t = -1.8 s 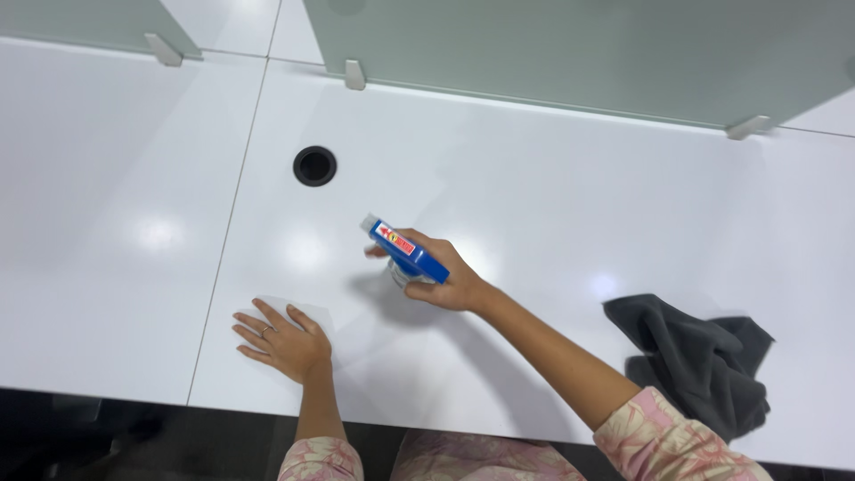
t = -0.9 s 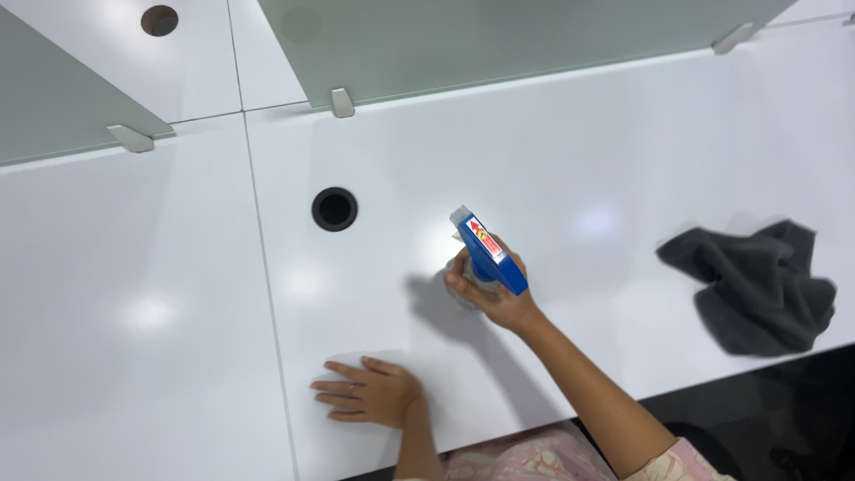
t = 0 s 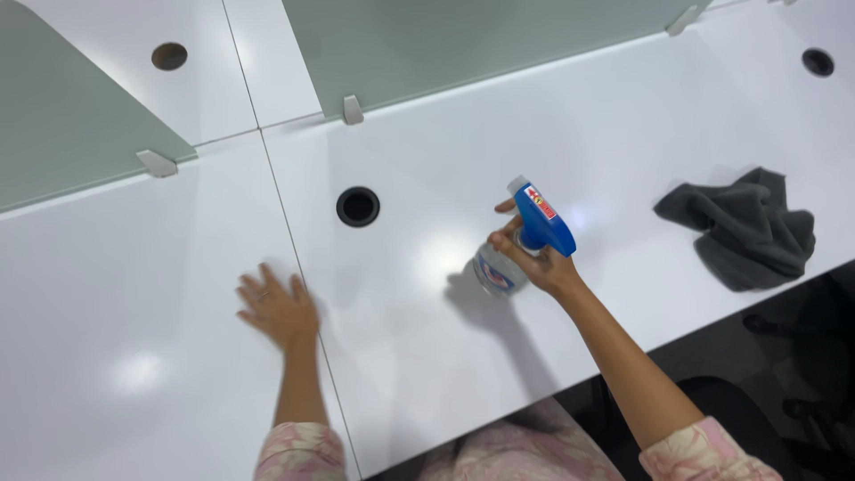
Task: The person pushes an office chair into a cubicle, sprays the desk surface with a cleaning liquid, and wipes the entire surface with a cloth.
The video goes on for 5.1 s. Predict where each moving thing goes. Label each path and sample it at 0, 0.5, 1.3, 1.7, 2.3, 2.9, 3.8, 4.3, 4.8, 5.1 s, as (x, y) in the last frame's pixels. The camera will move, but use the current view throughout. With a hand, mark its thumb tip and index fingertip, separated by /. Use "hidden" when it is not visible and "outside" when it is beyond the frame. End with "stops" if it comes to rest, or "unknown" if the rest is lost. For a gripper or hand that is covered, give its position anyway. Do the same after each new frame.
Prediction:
clear spray bottle with blue trigger head: (516, 251) (486, 257) (479, 250) (489, 314) (517, 391) (542, 372) (309, 423) (195, 408) (156, 417) (145, 378)
left hand: (293, 277)/(259, 266) (305, 288)/(274, 273) (307, 285)/(277, 270) (308, 278)/(279, 262) (275, 263)/(244, 250) (261, 280)/(245, 270) (360, 378)/(297, 280) (229, 307)/(142, 276) (152, 329)/(72, 337) (173, 315)/(41, 373)
right hand: (492, 236)/(498, 221) (428, 236)/(436, 219) (426, 230)/(442, 225) (445, 318)/(455, 305) (453, 397)/(457, 375) (477, 323)/(490, 319) (270, 349)/(267, 284) (220, 360)/(179, 314) (327, 316)/(305, 249) (369, 295)/(352, 237)

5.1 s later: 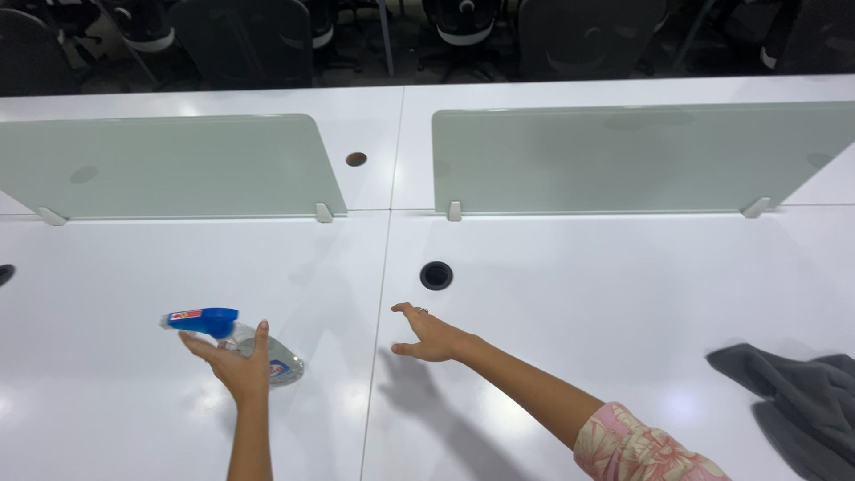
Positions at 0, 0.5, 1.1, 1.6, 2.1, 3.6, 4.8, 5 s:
clear spray bottle with blue trigger head: (243, 346) (304, 449) stops
dark grey cleaning cloth: (795, 404) (795, 404) (691, 411) (578, 362) (577, 381) (568, 357) (522, 320) (518, 319)
left hand: (265, 327)/(183, 335) (472, 384)/(467, 369) (554, 393)/(547, 375) (536, 380)/(522, 370) (409, 341)/(398, 333) (393, 319)/(380, 302) unknown
right hand: (394, 352)/(396, 310) (491, 380)/(502, 346) (610, 395)/(623, 392) (502, 334)/(501, 341) (474, 375)/(480, 348) (476, 343)/(475, 322) (430, 334)/(426, 308) (432, 347)/(427, 321)

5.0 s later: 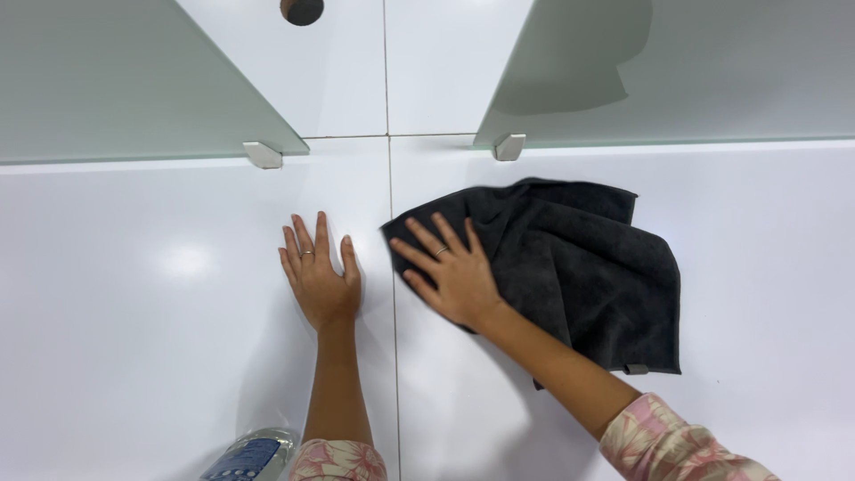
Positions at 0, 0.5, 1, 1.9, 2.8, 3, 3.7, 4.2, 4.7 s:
dark grey cleaning cloth: (554, 274) (597, 284) (573, 308) (553, 289) (619, 277) (615, 311) (526, 360) (502, 295) (499, 289)
left hand: (345, 240)/(321, 214) (331, 231)/(306, 206) (359, 227)/(333, 203) (348, 222)/(326, 200) (335, 311)/(324, 279) (334, 303)/(323, 274) (331, 307)/(326, 278) (351, 315)/(347, 285) (357, 306)/(352, 275)
right hand: (408, 275)/(396, 238) (499, 292)/(503, 249) (422, 327)/(411, 290) (421, 325)/(408, 288) (567, 270)/(598, 247) (546, 312)/(574, 284) (394, 378)/(380, 348) (377, 228)/(373, 199) (387, 279)/(384, 245)

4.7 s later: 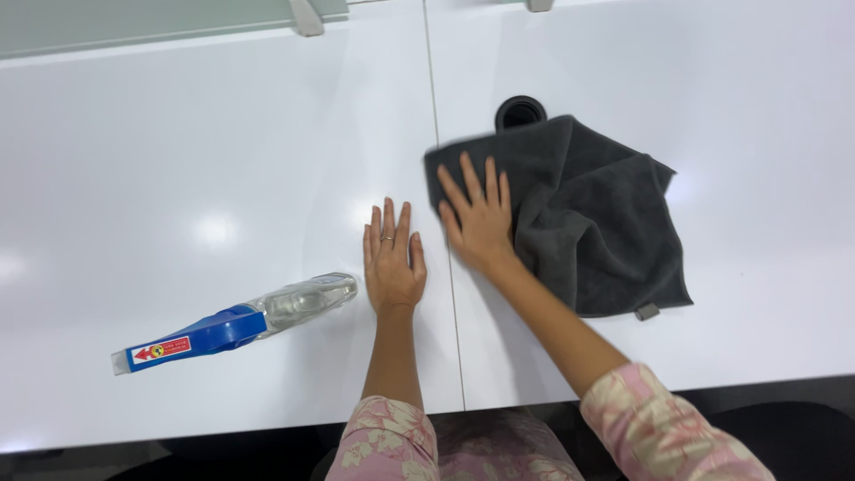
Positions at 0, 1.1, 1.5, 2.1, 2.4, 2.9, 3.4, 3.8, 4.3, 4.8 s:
dark grey cleaning cloth: (568, 216) (719, 244) (804, 233) (703, 300) (734, 287) outside (823, 255) (674, 262) (641, 248) (695, 218)
left hand: (413, 234)/(407, 201) (419, 226)/(410, 195) (406, 225)/(396, 193) (408, 213)/(401, 184) (377, 185)/(368, 165) (325, 183)/(315, 157) (350, 186)/(339, 158) (367, 192)/(357, 164) (380, 178)/(373, 151) (367, 179)/(360, 152)
right hand: (443, 206)/(441, 169) (655, 266)/(664, 227) (738, 226)/(764, 199) (566, 315)/(574, 277) (653, 293)/(663, 251) (796, 227)/(823, 194) (673, 197)/(703, 165) (508, 249)/(503, 213) (480, 225)/(472, 187) (613, 140)/(622, 105)

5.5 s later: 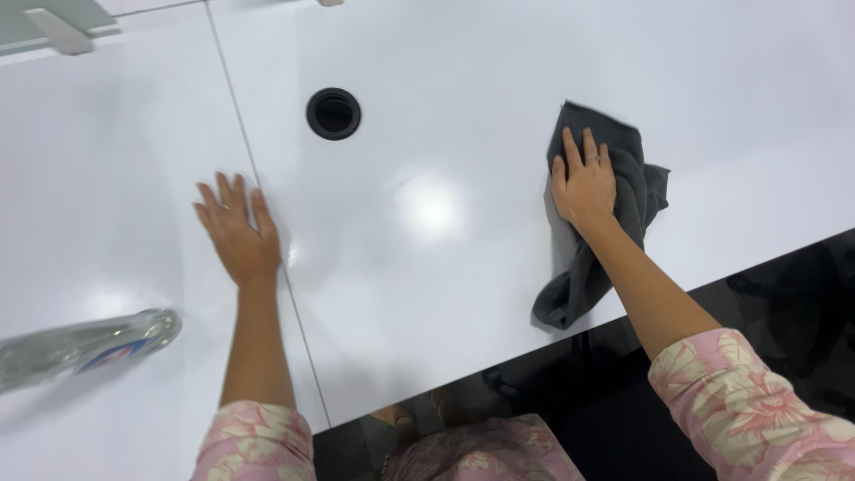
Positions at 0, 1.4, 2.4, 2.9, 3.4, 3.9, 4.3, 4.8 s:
left hand: (254, 192)/(239, 174) outside unknown
right hand: (558, 161)/(568, 130) outside unknown

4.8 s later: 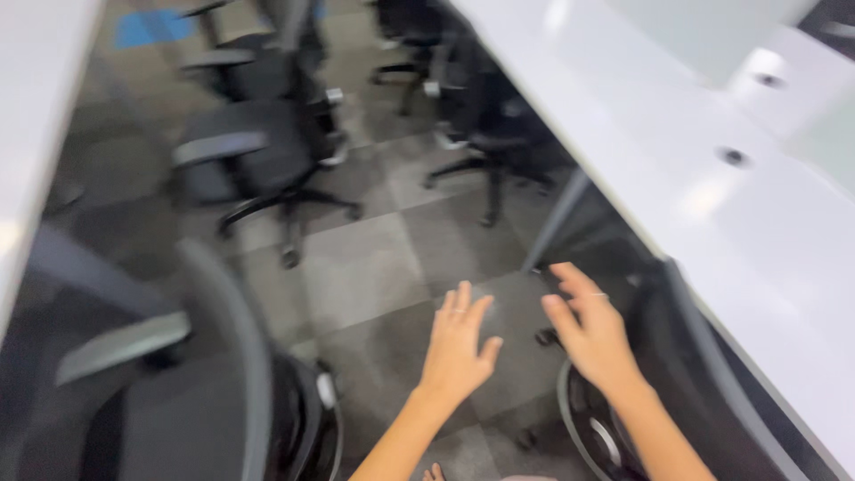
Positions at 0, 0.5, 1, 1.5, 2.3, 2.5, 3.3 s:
black mesh-back office chair: (675, 387) (663, 408) (685, 420) (689, 435) (734, 479) (735, 478) (704, 450)
left hand: (498, 342)/(487, 295) (741, 407)/(699, 391) (716, 411)/(684, 401) outside/(706, 468) (721, 480)/outside outside outside
right hand: (549, 301)/(559, 269) (719, 417)/(727, 435) (735, 439)/(716, 427) outside outside outside outside

